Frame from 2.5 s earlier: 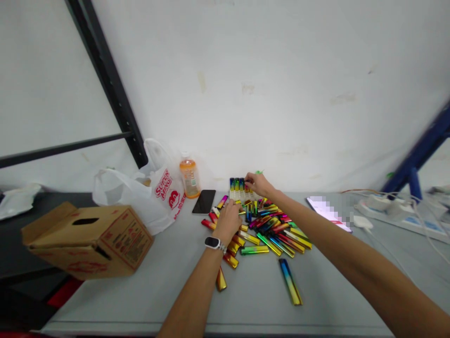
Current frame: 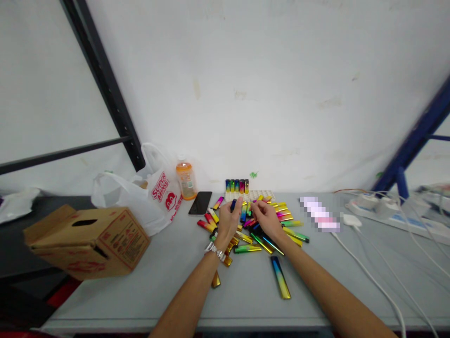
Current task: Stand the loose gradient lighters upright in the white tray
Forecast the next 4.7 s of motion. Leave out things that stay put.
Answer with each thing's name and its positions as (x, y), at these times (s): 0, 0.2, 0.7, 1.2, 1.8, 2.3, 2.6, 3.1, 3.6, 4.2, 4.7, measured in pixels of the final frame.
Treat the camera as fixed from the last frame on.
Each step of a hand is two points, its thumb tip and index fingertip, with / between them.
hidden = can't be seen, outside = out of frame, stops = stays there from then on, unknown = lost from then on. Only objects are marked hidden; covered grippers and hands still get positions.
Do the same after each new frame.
blue-gold lighter: (233, 205) (233, 205) (237, 206) (247, 203) (235, 186) stops
green-gold lighter: hidden hidden hidden (237, 205) (237, 208) (231, 203) (231, 197) (233, 204) (235, 206) (247, 203) (239, 195)
left hand: (240, 198)/(238, 215) (241, 198)/(237, 214) (244, 201)/(242, 213) (228, 209)/(234, 206) (233, 214)/(234, 212) (236, 200)/(237, 199) (236, 195)/(239, 198) (230, 194)/(235, 211) (231, 192)/(235, 211) (240, 200)/(252, 201) (229, 211)/(229, 205)
right hand: (251, 203)/(253, 214) (251, 203)/(253, 214) (246, 208)/(246, 206) (251, 200)/(252, 198) (238, 186)/(236, 185) (237, 184)/(236, 182) (239, 187)/(236, 179) (259, 200)/(257, 201) (256, 207)/(254, 208) (245, 205)/(247, 205) (240, 191)/(244, 189)

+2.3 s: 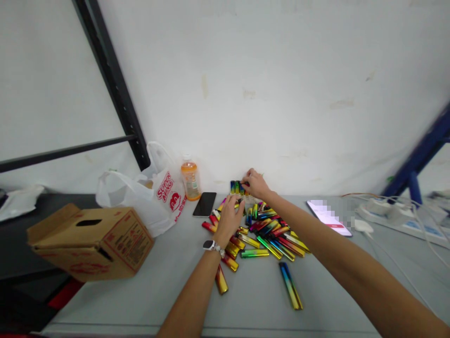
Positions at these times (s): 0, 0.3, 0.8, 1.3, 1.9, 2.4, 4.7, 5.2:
green-gold lighter: (237, 205) (238, 199) (240, 206) (242, 208) (255, 205) (245, 197) (239, 189) (239, 189)
left hand: (242, 202)/(244, 201) (244, 197)/(246, 200) (237, 195)/(242, 214) (239, 194)/(242, 214) (247, 202)/(258, 203) (235, 213)/(235, 206) (234, 196)/(241, 216) unknown
right hand: (243, 185)/(241, 184) (244, 188)/(241, 180) (267, 203)/(264, 203) (263, 209)/(261, 211) (253, 207)/(254, 207) (247, 192)/(250, 191) (258, 207)/(258, 213) (257, 208)/(257, 215)

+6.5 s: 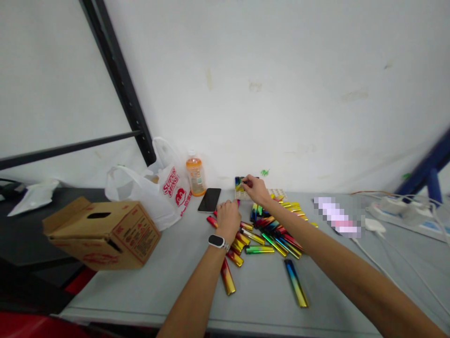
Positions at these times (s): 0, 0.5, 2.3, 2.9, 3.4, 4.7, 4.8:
magenta-gold lighter: (237, 201) (242, 201) (250, 206) (255, 208) (264, 200) (259, 186) (260, 185)
left hand: (235, 211)/(236, 208) (241, 208)/(241, 205) (244, 193)/(252, 215) (249, 196)/(255, 213) unknown
right hand: (242, 185)/(241, 183) (237, 181)/(234, 180) (263, 200)/(258, 202) (257, 204)/(255, 208) (264, 197)/(261, 195) (256, 187)/(255, 180) (255, 189)/(252, 194)

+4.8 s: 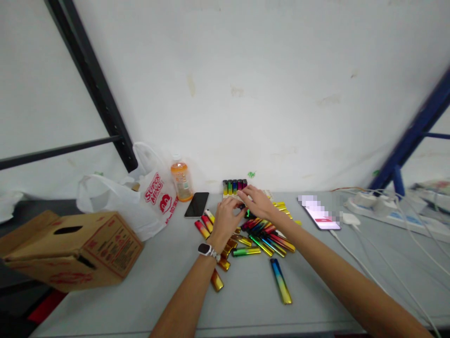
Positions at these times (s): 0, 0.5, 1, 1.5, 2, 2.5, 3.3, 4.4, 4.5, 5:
blue-gold lighter: (240, 207) (259, 210) (259, 210) (255, 204) (243, 187) stops
magenta-gold lighter: hidden hidden hidden (234, 222) (232, 221) (232, 207) (243, 196) (261, 209) (261, 209) (247, 200)
left hand: (244, 208)/(243, 208) (242, 214)/(240, 217) (235, 229)/(237, 227) (233, 225)/(236, 221) (235, 222)/(237, 218) (236, 213)/(237, 212) (237, 198)/(232, 202) (245, 211)/(239, 221) (246, 221)/(240, 225) (238, 242)/(237, 235)
right hand: (239, 193)/(237, 197) (258, 198)/(256, 215) (260, 198)/(256, 215) (252, 198)/(251, 204) (241, 186)/(239, 182) (238, 187)/(236, 186) (246, 195)/(242, 201) (261, 195)/(260, 215) (259, 197)/(260, 214) (242, 199)/(244, 201)

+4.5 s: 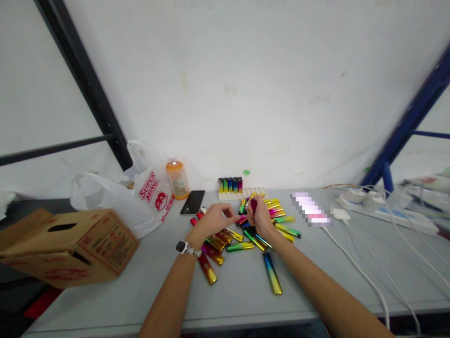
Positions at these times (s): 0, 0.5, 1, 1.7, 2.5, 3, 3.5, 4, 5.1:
magenta-gold lighter: (253, 205) (241, 197) (229, 187) stops
silver-gold lighter: (234, 235) (236, 232) (226, 210) (221, 203) (227, 203) (230, 203) (236, 198) (231, 189) (224, 187)
silver-gold lighter: hidden (204, 215) (204, 215) (204, 215) (204, 215) (204, 215) (204, 215) hidden (223, 204)
left hand: (239, 217)/(234, 221) (232, 237)/(231, 231) (226, 209)/(228, 207) (222, 193)/(226, 194) (220, 191)/(232, 211) unknown
right hand: (253, 193)/(252, 210) (236, 196)/(237, 198) (230, 186)/(228, 183) (228, 186)/(227, 181) (245, 197)/(243, 207) (235, 203)/(237, 207) (233, 199)/(235, 202) (232, 187)/(230, 183) (225, 184)/(224, 185)

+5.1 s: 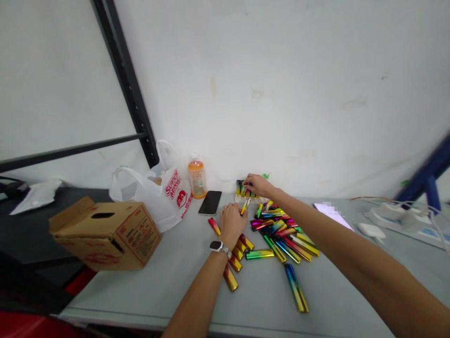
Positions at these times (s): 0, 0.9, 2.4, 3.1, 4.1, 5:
silver-gold lighter: (245, 207) (244, 198) (271, 210) (262, 198) (260, 189) (261, 189)
red-gold lighter: hidden hidden (239, 217) (241, 208) (246, 206) (262, 209)
left hand: (245, 211)/(241, 213) (245, 204)/(244, 207) (238, 216)/(236, 215) (242, 210)/(242, 199) (249, 206)/(247, 204) (246, 206)/(248, 209)
right hand: (246, 186)/(243, 187) (250, 180)/(247, 174) (271, 199)/(267, 213) (260, 197)/(260, 194) (258, 194)/(258, 184) (260, 198)/(258, 216)

